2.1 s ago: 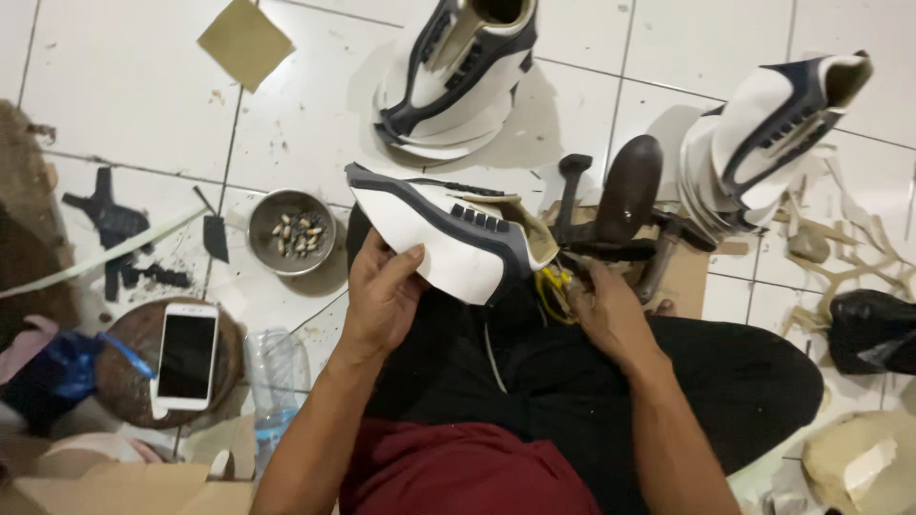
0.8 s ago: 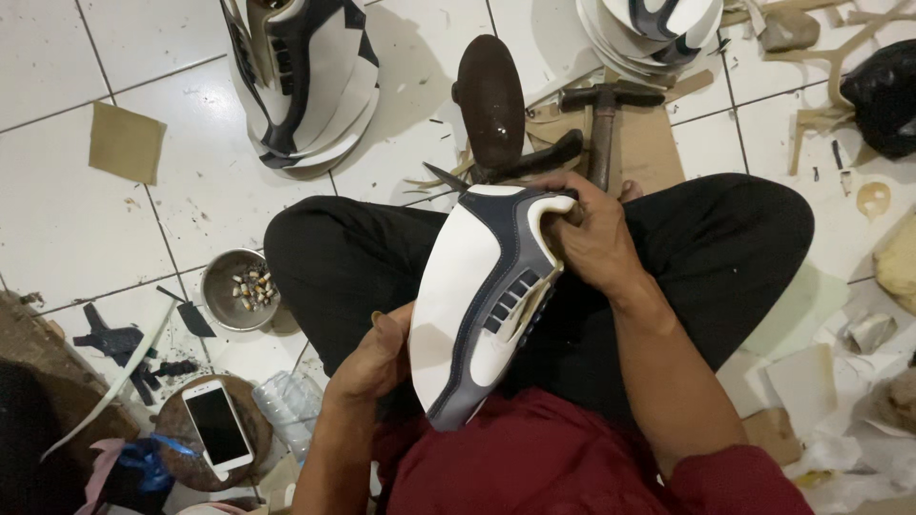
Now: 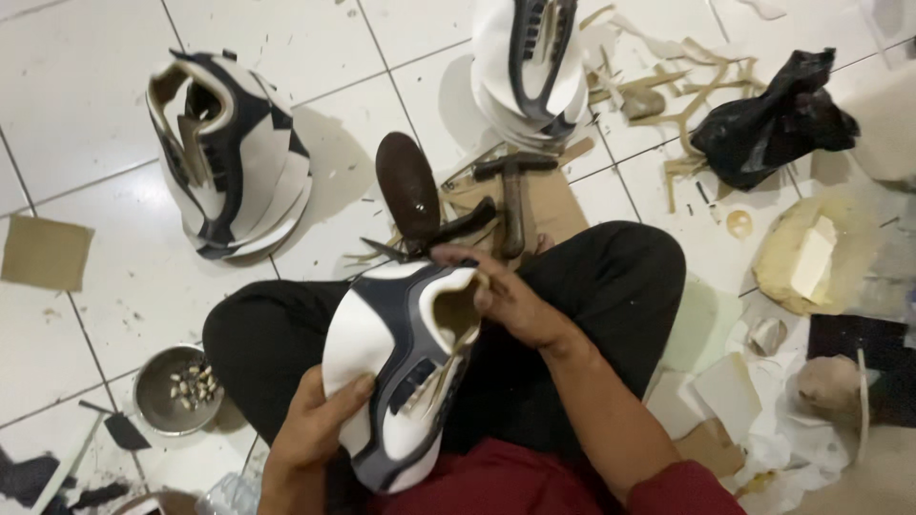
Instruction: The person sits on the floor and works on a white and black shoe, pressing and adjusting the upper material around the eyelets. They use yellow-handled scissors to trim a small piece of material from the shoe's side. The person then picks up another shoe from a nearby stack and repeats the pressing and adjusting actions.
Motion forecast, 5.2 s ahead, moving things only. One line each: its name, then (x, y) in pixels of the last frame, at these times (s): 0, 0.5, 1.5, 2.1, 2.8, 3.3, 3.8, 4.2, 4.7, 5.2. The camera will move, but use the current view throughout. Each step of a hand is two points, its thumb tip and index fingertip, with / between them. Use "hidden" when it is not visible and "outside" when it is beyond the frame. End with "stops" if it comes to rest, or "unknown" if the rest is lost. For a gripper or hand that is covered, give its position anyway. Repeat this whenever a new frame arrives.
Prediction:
white and black shoe upper: (398, 365) (392, 351) outside (507, 37) (518, 23) stops
white and black shoe upper: (218, 154) (218, 154) (218, 154) (218, 154) (218, 154) (218, 154) (222, 149) (195, 124) (291, 236) (400, 320)
left hand: (372, 390)/(385, 371) (356, 382)/(364, 349) (452, 317)/(470, 312) (451, 310)/(467, 308) (455, 313)/(466, 309) (357, 271)/(366, 265) (250, 148)/(205, 102) (198, 112)/(165, 108) (182, 226)/(152, 194) (287, 320)/(257, 281)
right hand: (480, 298)/(440, 261) (482, 297)/(467, 253) outside outside (494, 155)/(493, 162) (462, 178)/(468, 185) (444, 179)/(450, 173) (449, 178)/(453, 174) (459, 169)/(458, 172) (420, 318)/(405, 320)

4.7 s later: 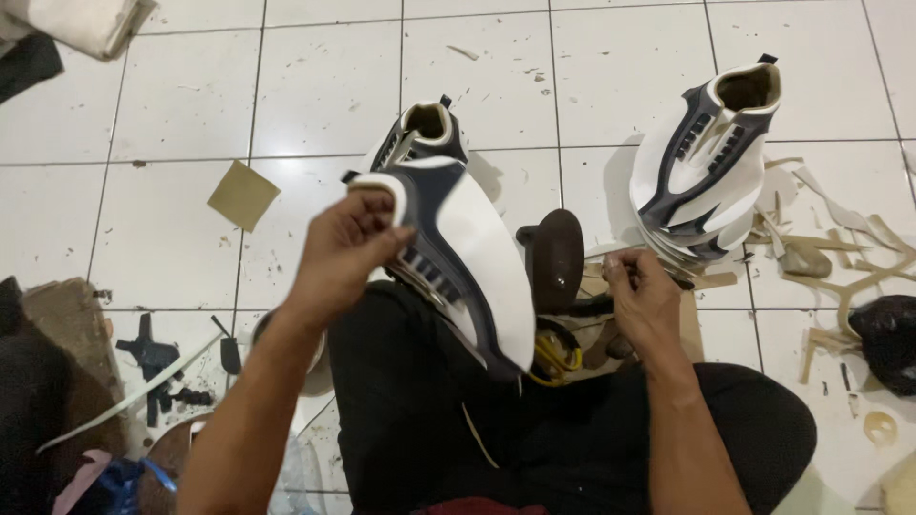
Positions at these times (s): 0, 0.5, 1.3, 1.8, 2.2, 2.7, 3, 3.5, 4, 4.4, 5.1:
white and black shoe upper: (451, 265) (507, 376) (467, 373) (455, 375) (431, 360) (432, 381) (420, 370) (429, 360) (430, 362) (434, 370) (439, 372)
left hand: (411, 241)/(397, 208) (450, 346)/(441, 304) (418, 393)/(415, 364) (416, 392)/(421, 375) (402, 369)/(403, 360) (407, 366)/(411, 360) (415, 378)/(416, 370) (425, 402)/(432, 387) (430, 410)/(435, 385) (430, 414)/(437, 387) (439, 413)/(445, 384)
right hand: (616, 266)/(611, 266) (540, 386)/(525, 381) (513, 362)/(483, 352) (498, 375)/(477, 370) (500, 370)/(497, 354) (465, 395)/(449, 388) (455, 415)/(458, 409) (472, 405)/(474, 405) (457, 421)/(463, 422) (467, 418)/(474, 427) (472, 435)/(473, 436)

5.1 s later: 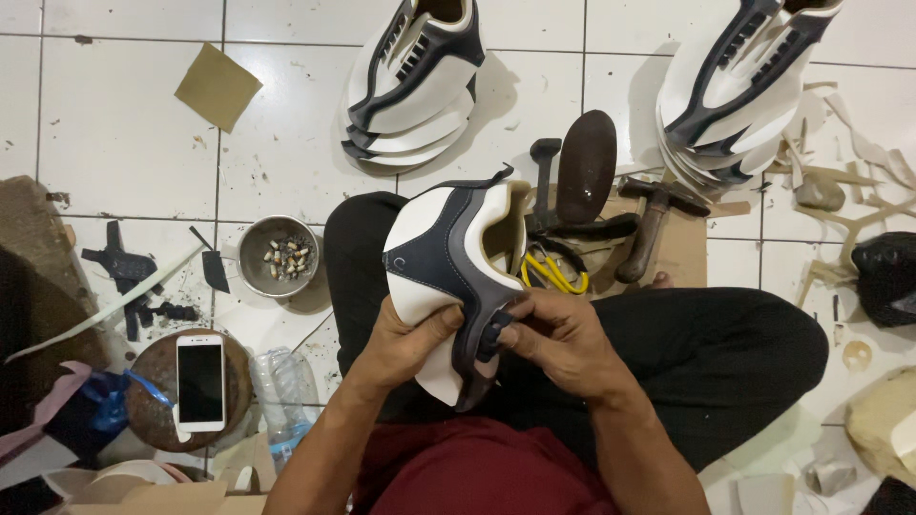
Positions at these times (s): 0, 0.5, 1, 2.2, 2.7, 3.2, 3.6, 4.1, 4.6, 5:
white and black shoe upper: (454, 283) (431, 281) (417, 268) (412, 251) stops
left hand: (456, 322)/(463, 293) (437, 305)/(417, 278) (424, 280)/(427, 272) (413, 242)/(412, 248) (411, 244)/(410, 250) (419, 248)/(415, 256) (422, 255)/(420, 247) (406, 255)/(386, 240) (389, 263)/(357, 228) (383, 265)/(360, 228)
right hand: (500, 340)/(500, 342) (466, 304)/(468, 292) (439, 288)/(435, 280) (430, 251)/(433, 245) (433, 250)/(435, 245) (436, 249)/(436, 243) (433, 254)/(433, 246) (446, 254)/(444, 246) (439, 251)/(436, 251) (435, 245)/(434, 254)

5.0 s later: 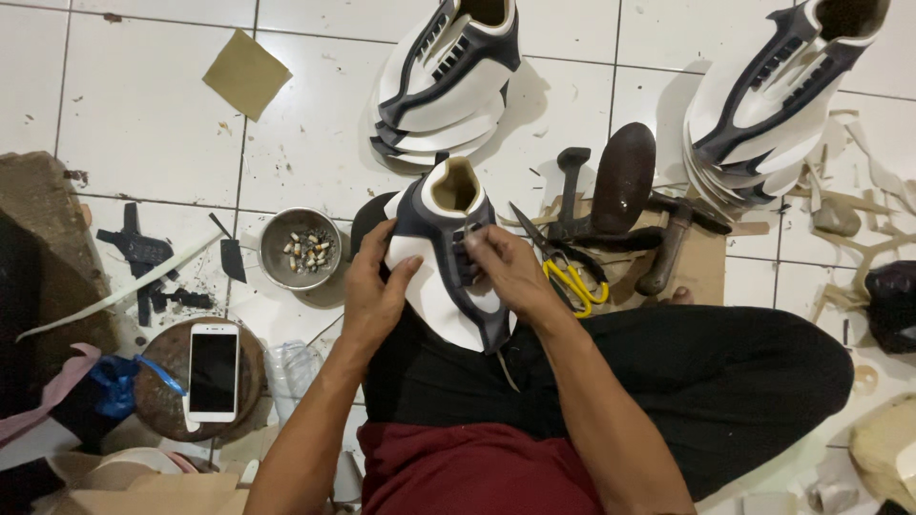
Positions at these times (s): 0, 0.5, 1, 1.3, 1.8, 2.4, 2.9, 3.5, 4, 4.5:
left hand: (418, 264)/(396, 225) (407, 279)/(384, 245) (405, 277)/(387, 238) (415, 269)/(388, 237) (425, 269)/(403, 239) (427, 271)/(406, 237) (421, 264)/(400, 234) (418, 265)/(373, 226) (420, 247)/(428, 249) (429, 249)/(428, 243)
right hand: (470, 247)/(466, 256) (458, 259)/(455, 243) (456, 267)/(454, 254) (451, 263)/(449, 260) (449, 262)/(447, 262) (449, 266)/(449, 266) (456, 258)/(451, 260) (444, 260)/(440, 252) (442, 252)/(440, 246) (441, 253)/(438, 248)

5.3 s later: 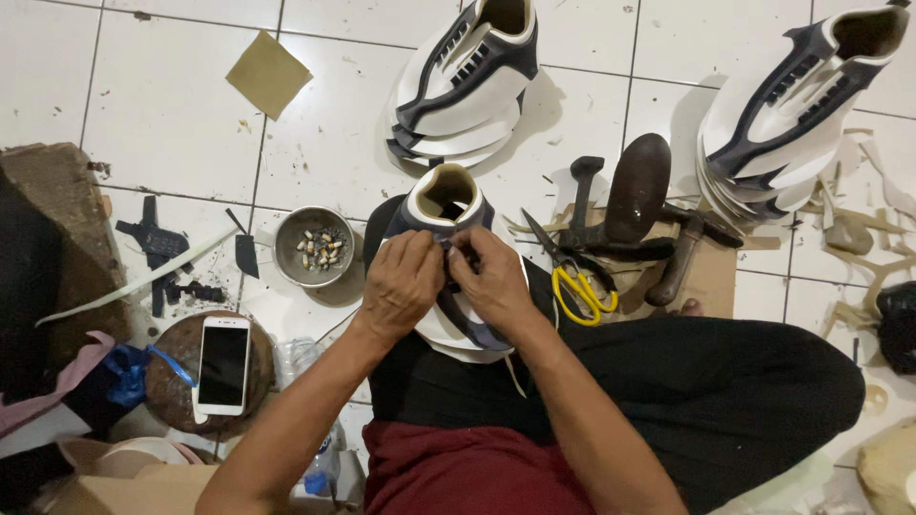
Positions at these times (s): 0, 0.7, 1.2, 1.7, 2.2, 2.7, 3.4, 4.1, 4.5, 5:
white and black shoe upper: (449, 262) (448, 261) (449, 260) (460, 263) (479, 271) (489, 263) (491, 256) (484, 254) (435, 249) (431, 241)
left hand: (440, 257)/(439, 250) (439, 268)/(434, 262) (436, 266)/(427, 254) (430, 277)/(402, 253) (418, 274)/(405, 249) (421, 254)/(427, 242) (429, 248)/(439, 238) (423, 256)/(445, 244) (419, 274)/(407, 258) (421, 280)/(425, 274)
right hand: (453, 259)/(455, 254) (446, 246)/(446, 248) (451, 243)/(450, 243) (502, 270)/(513, 251) (533, 271)/(512, 261) (561, 249)/(522, 253) (567, 245)/(523, 248) (547, 273)/(524, 237) (473, 292)/(473, 277) (442, 285)/(441, 271)

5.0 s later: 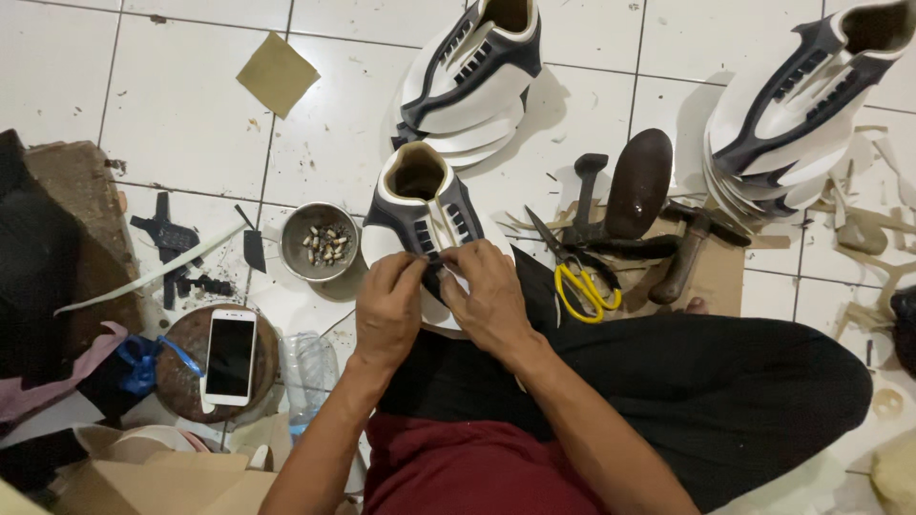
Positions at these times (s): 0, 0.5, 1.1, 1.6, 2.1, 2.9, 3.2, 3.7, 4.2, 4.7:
left hand: (422, 274)/(426, 268) (428, 260)/(428, 255) (426, 258)/(427, 255) (428, 258)/(425, 264) (426, 256)/(425, 260) (432, 263)/(426, 251) (431, 264)/(431, 254) (430, 263)/(432, 258) (427, 260)/(426, 259) (420, 274)/(415, 263)
right hand: (442, 279)/(442, 265) (445, 266)/(438, 254) (438, 266)/(439, 255) (437, 265)/(441, 256) (437, 260)/(442, 255) (439, 264)/(443, 257) (441, 263)/(444, 254) (438, 264)/(440, 254) (440, 265)/(443, 256) (442, 256)/(439, 256)

